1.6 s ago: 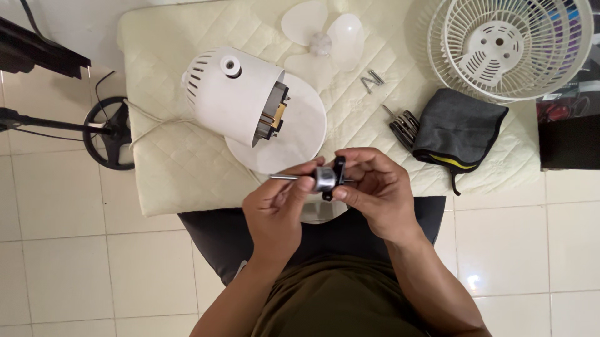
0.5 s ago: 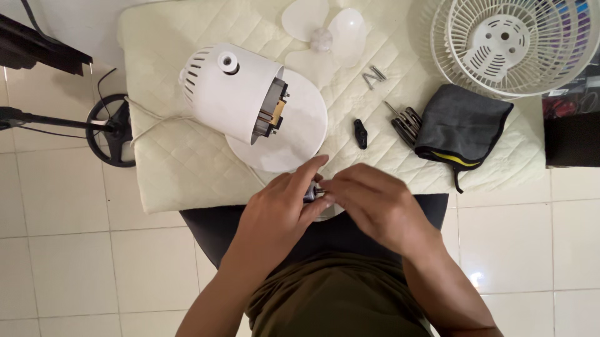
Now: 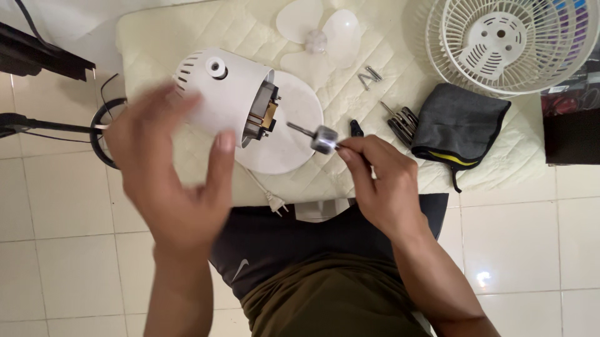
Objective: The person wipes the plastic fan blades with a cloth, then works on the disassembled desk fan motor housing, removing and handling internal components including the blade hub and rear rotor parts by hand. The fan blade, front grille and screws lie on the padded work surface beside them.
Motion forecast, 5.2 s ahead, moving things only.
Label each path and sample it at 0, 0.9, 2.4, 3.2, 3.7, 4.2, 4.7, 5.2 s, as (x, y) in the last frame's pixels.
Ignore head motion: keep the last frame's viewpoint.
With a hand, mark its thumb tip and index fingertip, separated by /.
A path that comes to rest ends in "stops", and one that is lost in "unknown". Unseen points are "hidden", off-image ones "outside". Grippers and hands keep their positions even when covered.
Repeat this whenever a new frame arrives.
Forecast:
white fan motor housing: (225, 96) (216, 103) (213, 105) (214, 106) (213, 104) (222, 109) stops
metal rotor with shaft: (324, 140) (276, 126) (270, 127) (280, 127) (288, 128) (271, 127) (269, 126) (271, 132)
left hand: (232, 131)/(198, 105) (195, 90)/(196, 55) (192, 91)/(190, 55) (192, 93)/(191, 62) (194, 92)/(191, 55) (207, 96)/(200, 65) (204, 101)/(197, 66) (206, 104)/(196, 63)
right hand: (344, 150)/(344, 145) (298, 136)/(298, 130) (290, 133)/(290, 126) (297, 130)/(295, 128) (306, 132)/(304, 130) (283, 133)/(284, 127) (278, 131)/(278, 130) (271, 139)/(275, 128)

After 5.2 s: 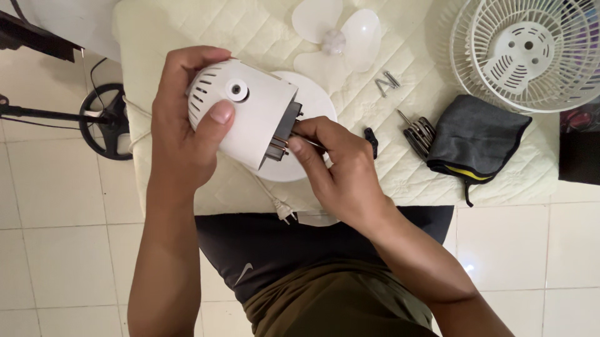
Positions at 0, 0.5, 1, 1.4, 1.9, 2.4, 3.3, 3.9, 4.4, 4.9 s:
white fan motor housing: (243, 113) (245, 112) (254, 108) (253, 99) (249, 91) (251, 94) (265, 94) (262, 96) (258, 98) (256, 90)
metal rotor with shaft: (292, 135) (304, 135) (306, 140) (304, 137) (300, 132) (302, 132) (309, 131) (312, 136) (310, 138) (310, 127)
black bearing bracket: (371, 141) (371, 141) (371, 141) (371, 141) (371, 141) (371, 141) (371, 141) (372, 141) (372, 141) (352, 138)
left hand: (230, 104)/(217, 57) (230, 103)/(210, 60) (243, 91)/(229, 59) (236, 73)/(229, 52) (226, 62)/(226, 45) (225, 71)/(224, 44) (276, 113)/(235, 41) (283, 139)/(229, 56) (283, 138)/(227, 55) (281, 131)/(227, 39)
right hand: (291, 143)/(296, 130) (275, 165)/(304, 90) (272, 164)/(306, 95) (271, 157)/(300, 88) (264, 151)/(298, 81) (261, 150)/(299, 80) (272, 139)/(303, 82) (338, 154)/(352, 106) (368, 160)/(366, 120) (332, 165)/(365, 114)

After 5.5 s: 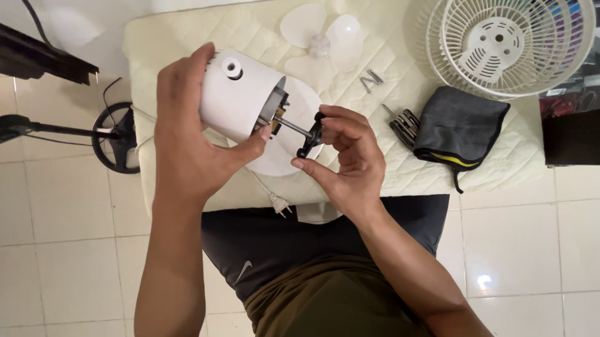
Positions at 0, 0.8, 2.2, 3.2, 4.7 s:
metal rotor with shaft: (290, 125) (283, 127) (295, 133) (298, 130) (300, 133)
black bearing bracket: (312, 136) (296, 134) (277, 122) (281, 120) (284, 124)
right hand: (295, 163)/(324, 122) (284, 161)/(309, 116) (270, 155)/(298, 104) (271, 152)/(298, 115) (275, 155)/(309, 124)

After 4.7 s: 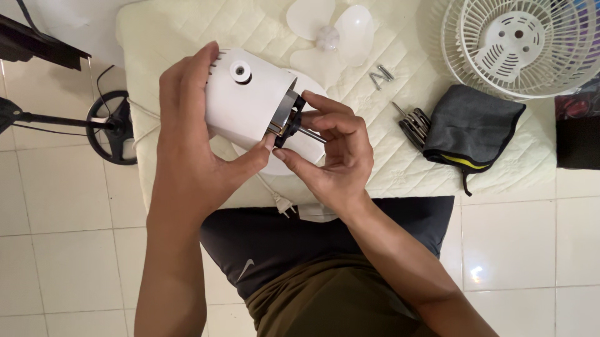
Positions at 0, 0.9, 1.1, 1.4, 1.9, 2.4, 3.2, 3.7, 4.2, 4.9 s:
white fan motor housing: (247, 99) (244, 98) (242, 97) (237, 103) (235, 100) (236, 101) (234, 101) (233, 105) (238, 109) (231, 108)
left hand: (270, 140)/(212, 57) (267, 138)/(207, 55) (267, 138)/(202, 58) (244, 114)/(187, 45) (227, 95)/(213, 58) (229, 97)/(213, 60) (228, 96)/(211, 60) (227, 104)/(210, 63) (232, 112)/(214, 66) (226, 113)/(207, 64)
right hand: (280, 154)/(317, 122) (276, 150)/(303, 118) (274, 150)/(303, 107) (267, 156)/(302, 104) (266, 147)/(300, 93) (279, 149)/(312, 106) (276, 151)/(306, 107) (275, 153)/(300, 108) (278, 155)/(306, 110) (276, 165)/(307, 115)

